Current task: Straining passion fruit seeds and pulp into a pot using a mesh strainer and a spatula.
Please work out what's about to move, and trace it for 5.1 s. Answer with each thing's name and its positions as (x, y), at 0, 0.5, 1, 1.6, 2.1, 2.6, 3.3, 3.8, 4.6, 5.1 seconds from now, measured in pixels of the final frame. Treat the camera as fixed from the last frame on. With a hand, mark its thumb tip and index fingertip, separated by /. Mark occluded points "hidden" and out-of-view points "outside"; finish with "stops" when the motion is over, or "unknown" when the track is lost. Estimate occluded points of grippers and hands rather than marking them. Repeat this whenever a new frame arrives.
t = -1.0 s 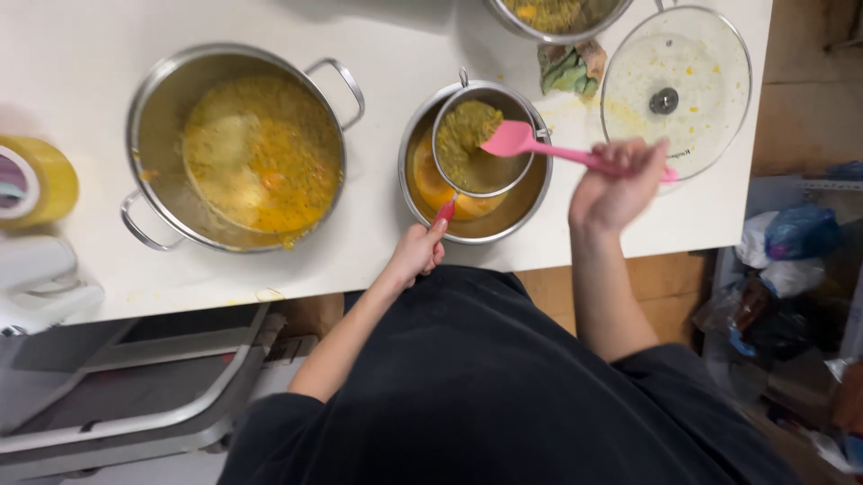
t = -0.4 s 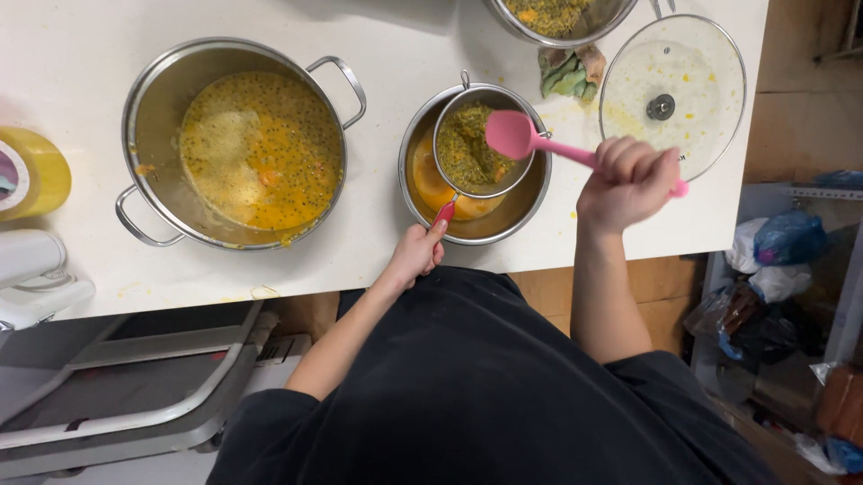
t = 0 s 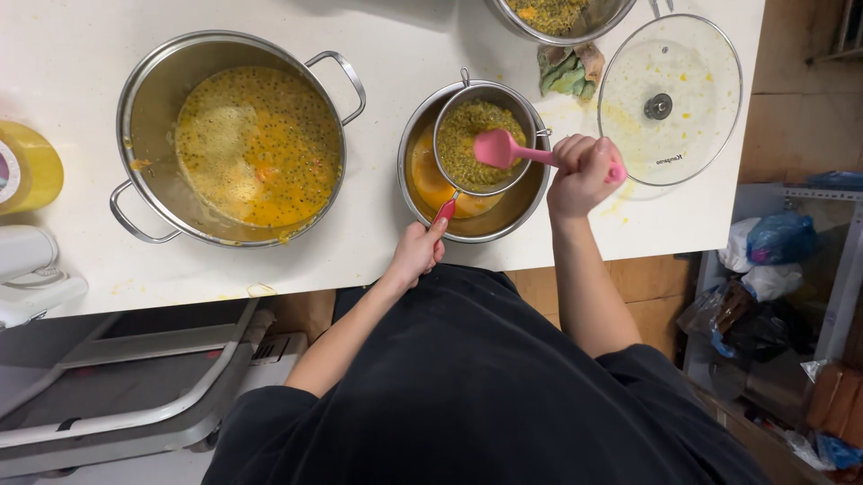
pink silicone spatula: (546, 158) (541, 150) (549, 149) (519, 149) (524, 150) (532, 147) (529, 174) (565, 151) (495, 203) (553, 148)
right hand: (610, 141)/(587, 170) (587, 137)/(570, 165) (604, 124)/(585, 156) (572, 126)/(558, 156) (565, 124)/(553, 154) (574, 131)/(563, 159) (554, 175)/(546, 197) (601, 159)/(587, 181) (472, 244)/(497, 236) (617, 113)/(597, 141)

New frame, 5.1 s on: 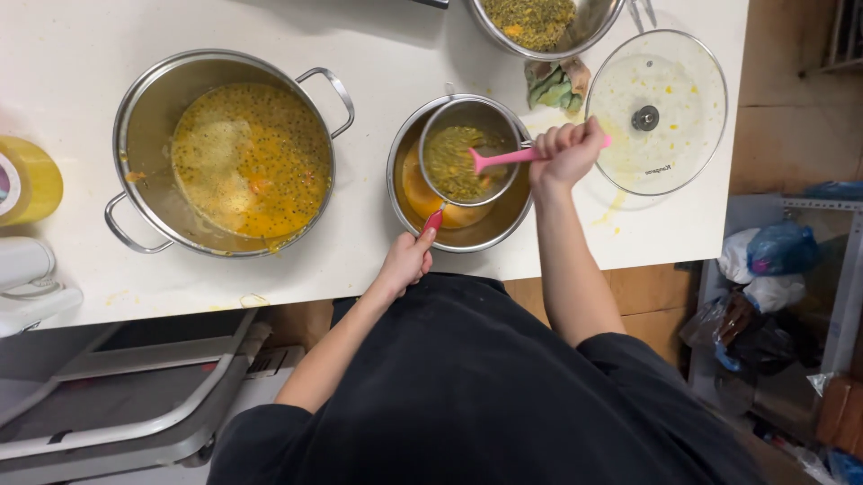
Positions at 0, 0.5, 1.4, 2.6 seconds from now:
pink silicone spatula: (535, 154) (550, 160) (560, 153) (534, 152)
right hand: (596, 119)/(578, 146) (596, 120)/(589, 156) (624, 129)/(604, 162) (603, 116)/(584, 140)

